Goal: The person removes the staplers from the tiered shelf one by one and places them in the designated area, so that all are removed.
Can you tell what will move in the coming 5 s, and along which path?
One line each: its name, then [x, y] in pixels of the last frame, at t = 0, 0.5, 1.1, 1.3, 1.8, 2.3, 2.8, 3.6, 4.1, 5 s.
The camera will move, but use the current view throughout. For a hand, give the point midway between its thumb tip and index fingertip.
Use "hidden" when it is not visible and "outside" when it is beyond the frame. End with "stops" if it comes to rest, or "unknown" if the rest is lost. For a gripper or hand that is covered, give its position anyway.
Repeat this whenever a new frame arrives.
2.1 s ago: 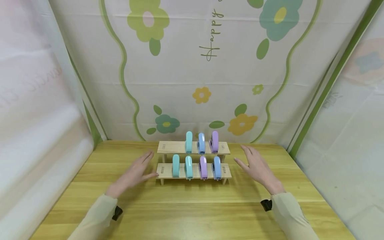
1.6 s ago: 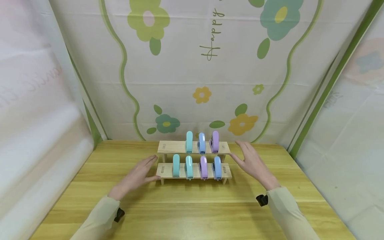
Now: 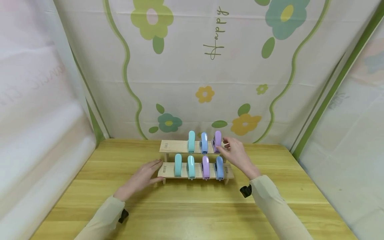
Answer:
purple mini stapler: [217, 141] [217, 141] [217, 141] [217, 141] [217, 140] [217, 140] [218, 140] [228, 140] [237, 141] [248, 149]
right hand: [219, 145] [216, 147] [216, 146] [216, 146] [216, 148] [217, 147] [218, 146] [228, 145] [237, 147] [249, 155]

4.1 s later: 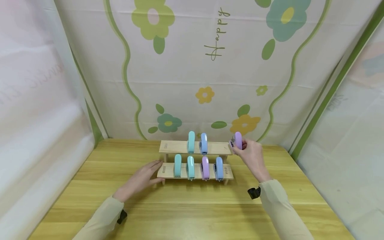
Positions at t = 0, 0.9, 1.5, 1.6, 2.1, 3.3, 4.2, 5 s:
purple mini stapler: [237, 141] [248, 150] [250, 155] [250, 156] [249, 158] [249, 162] [249, 164] [248, 166]
right hand: [237, 147] [248, 156] [250, 160] [250, 161] [250, 164] [250, 168] [250, 170] [250, 173]

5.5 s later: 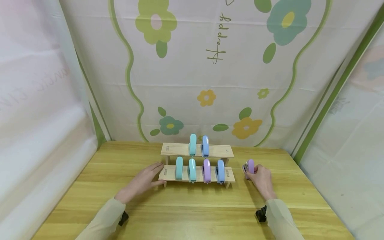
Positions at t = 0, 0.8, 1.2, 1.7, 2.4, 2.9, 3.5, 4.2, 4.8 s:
right hand: [252, 175] [254, 169] [251, 160] [241, 154] [222, 151] [212, 151] [206, 150] stops

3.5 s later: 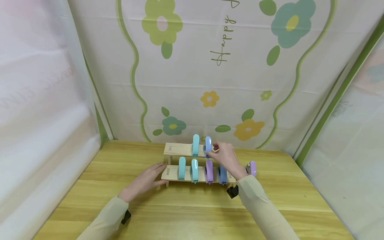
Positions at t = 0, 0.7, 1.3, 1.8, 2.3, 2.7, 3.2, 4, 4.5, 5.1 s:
blue mini stapler: [208, 146] [208, 146] [208, 146] [208, 145] [210, 144] [216, 143] [227, 143] [243, 145] [254, 148] [263, 155]
right hand: [209, 150] [206, 153] [207, 152] [208, 152] [210, 150] [217, 148] [228, 148] [244, 150] [256, 154] [265, 160]

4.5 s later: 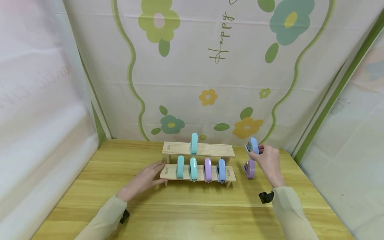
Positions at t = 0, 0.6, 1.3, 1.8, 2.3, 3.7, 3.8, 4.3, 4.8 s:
blue mini stapler: [253, 147] [261, 153] [265, 159] [265, 161] [264, 163] [264, 168] stops
right hand: [255, 152] [264, 158] [267, 164] [267, 168] [267, 170] [268, 174] stops

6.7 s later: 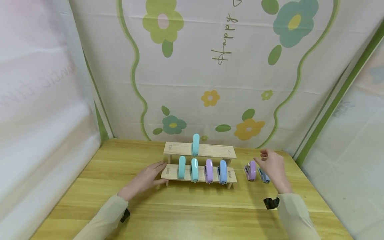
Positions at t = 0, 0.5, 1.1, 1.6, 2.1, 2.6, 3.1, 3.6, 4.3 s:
right hand: [259, 157] [243, 153] [222, 152] [211, 152] [203, 150] [197, 148] [194, 150] stops

